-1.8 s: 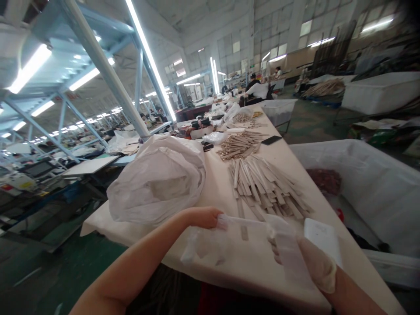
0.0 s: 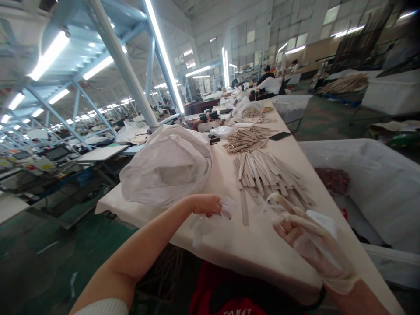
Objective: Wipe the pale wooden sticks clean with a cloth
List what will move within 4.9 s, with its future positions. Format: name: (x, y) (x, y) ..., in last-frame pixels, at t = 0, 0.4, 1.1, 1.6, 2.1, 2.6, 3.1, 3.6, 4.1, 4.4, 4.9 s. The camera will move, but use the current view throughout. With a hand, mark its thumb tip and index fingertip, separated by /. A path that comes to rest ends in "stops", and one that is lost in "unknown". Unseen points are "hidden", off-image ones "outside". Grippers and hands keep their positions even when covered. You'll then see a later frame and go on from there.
thin white cloth: (289, 227) (256, 232) (266, 223) (265, 226) (264, 227) (272, 249) (272, 251) (296, 230) (292, 221) (271, 224) (274, 232)
pale wooden stick: (245, 208) (245, 208) (245, 208) (245, 208) (245, 208) (245, 208) (245, 208) (242, 202) (241, 216) (250, 212) (250, 216)
left hand: (229, 218)/(230, 219) (243, 213)/(247, 213) (250, 202)/(247, 209) (247, 207)/(241, 212) (260, 197)/(257, 198) (243, 195)/(240, 195) (259, 216)/(255, 213) (243, 195)/(238, 194) (238, 220)/(241, 218) (258, 218)/(252, 221) (255, 218)/(253, 224)
right hand: (289, 217)/(282, 204) (249, 220)/(247, 226) (270, 217)/(264, 211) (260, 218)/(263, 222) (260, 219)/(252, 222) (274, 244)/(269, 233) (261, 243)/(271, 262) (299, 205)/(298, 209) (286, 201)/(281, 204) (276, 204)/(271, 208) (278, 210)/(281, 221)

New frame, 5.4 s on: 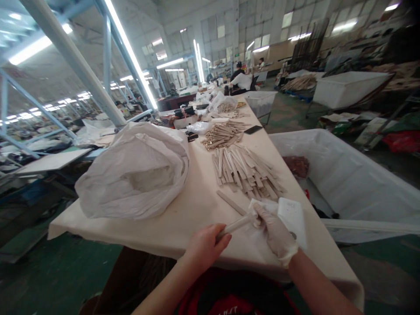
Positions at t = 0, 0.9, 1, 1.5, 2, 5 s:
thin white cloth: (260, 219) (255, 208) (241, 227) (262, 235) (271, 234) (313, 213)
pale wooden stick: (226, 231) (231, 218) (238, 208) (205, 189) (224, 191) (224, 191)
pale wooden stick: (234, 205) (234, 205) (234, 205) (234, 205) (236, 210) (310, 195)
left hand: (229, 236)/(229, 233) (227, 231)/(226, 241) (229, 229)/(229, 238) (211, 206)/(210, 200) (234, 214)/(237, 214) (278, 193)/(263, 201)
right hand: (255, 206)/(258, 215) (249, 207)/(246, 210) (242, 212)/(241, 218) (259, 211)/(250, 211) (274, 210)/(269, 209) (298, 200)/(286, 199)

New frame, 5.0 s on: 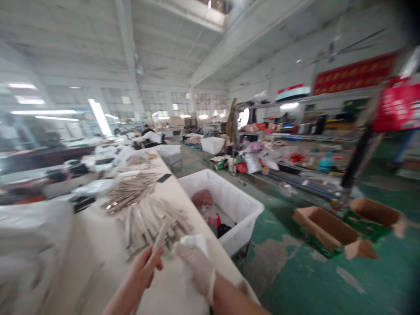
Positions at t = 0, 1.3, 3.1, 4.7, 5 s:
thin white cloth: (187, 254) (180, 264) hidden hidden (163, 258)
pale wooden stick: (153, 252) outside outside stops
bunch of pale wooden sticks: hidden hidden hidden (121, 246) (103, 231)
left hand: (165, 249)/(161, 264) outside outside (125, 230)/(126, 233) (108, 234)/(106, 235)
right hand: (173, 250)/(171, 252) (164, 276)/(170, 284) unknown

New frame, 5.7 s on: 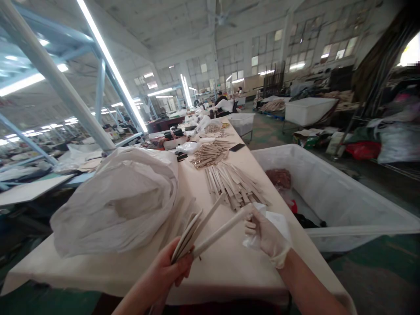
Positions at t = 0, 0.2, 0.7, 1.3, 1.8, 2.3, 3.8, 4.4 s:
thin white cloth: (261, 224) (261, 222) (259, 219) (242, 225) (248, 229) (247, 225) (226, 237) (224, 240)
bunch of pale wooden sticks: (184, 245) (179, 253) (173, 262) (189, 248) (172, 263) (167, 271) (173, 223) (203, 239)
left hand: (193, 255)/(191, 252) (190, 264)/(188, 261) (180, 275)/(182, 271) (192, 262)/(188, 267) (180, 276)/(181, 275) (175, 283)/(176, 281) (177, 226)/(176, 227) (208, 247)/(206, 249)
right hand: (249, 207)/(251, 216) (247, 211)/(250, 220) (244, 212)/(243, 220) (229, 222)/(234, 232) (240, 213)/(249, 228) (239, 217)/(247, 232) (224, 223)/(218, 222) (219, 236)/(224, 246)

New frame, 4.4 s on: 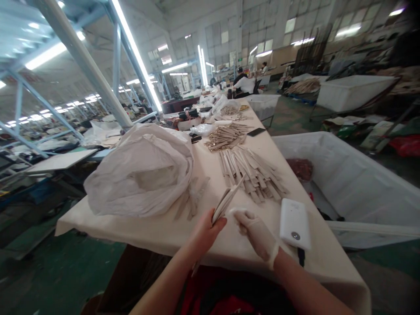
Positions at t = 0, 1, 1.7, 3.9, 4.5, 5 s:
thin white cloth: (240, 216) (232, 226) (235, 219) (236, 221) (249, 211) (217, 203)
bunch of pale wooden sticks: (218, 213) (209, 232) (204, 214) (220, 221) (222, 223) (192, 199)
left hand: (223, 221)/(220, 222) (220, 231)/(217, 240) (209, 215)/(205, 222) (222, 227)/(218, 233) (222, 229)/(219, 237) (193, 199)/(192, 202)
right hand: (235, 212)/(238, 221) (225, 222)/(230, 230) (230, 207)/(227, 209) (243, 203)/(227, 209) (237, 208)/(226, 217) (214, 196)/(211, 195)

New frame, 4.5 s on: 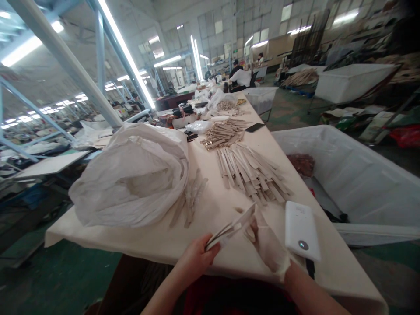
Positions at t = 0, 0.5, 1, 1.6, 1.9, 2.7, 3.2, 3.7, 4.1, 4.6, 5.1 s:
thin white cloth: (253, 223) (216, 212) (180, 191) (180, 191) (183, 193) (185, 222) (225, 260) (248, 269) (270, 230) (279, 216) (269, 245)
bunch of pale wooden sticks: (222, 235) (188, 207) (155, 191) (153, 195) (123, 173) (178, 168) (218, 177) (216, 200) (211, 197) (213, 198) (250, 209)
left hand: (222, 243)/(219, 252) (190, 206)/(189, 209) (160, 191)/(159, 185) (151, 194)/(155, 190) (132, 173)/(131, 179) (203, 175)/(190, 179) (231, 184)/(221, 189) (238, 196)/(227, 200) (229, 185)/(224, 193) (230, 184)/(227, 186) (253, 219)/(248, 203)
right hand: (238, 220)/(226, 229) (212, 205)/(209, 203) (172, 183)/(172, 180) (173, 189)/(173, 187) (180, 187)/(178, 187) (202, 184)/(185, 176) (220, 217)/(209, 219) (236, 261)/(231, 265) (275, 238)/(276, 246) (269, 224)/(270, 230) (253, 223)/(259, 234)

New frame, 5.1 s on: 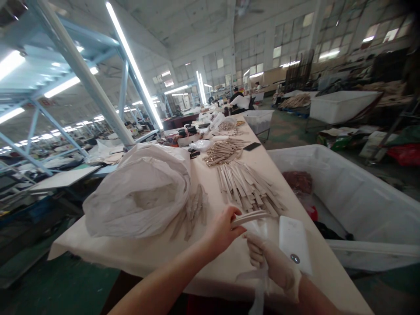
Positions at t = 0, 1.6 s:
thin white cloth: (259, 254) (263, 237)
left hand: (243, 229)/(240, 214) (256, 231)/(253, 236)
right hand: (245, 233)/(250, 244) (255, 222)/(249, 219)

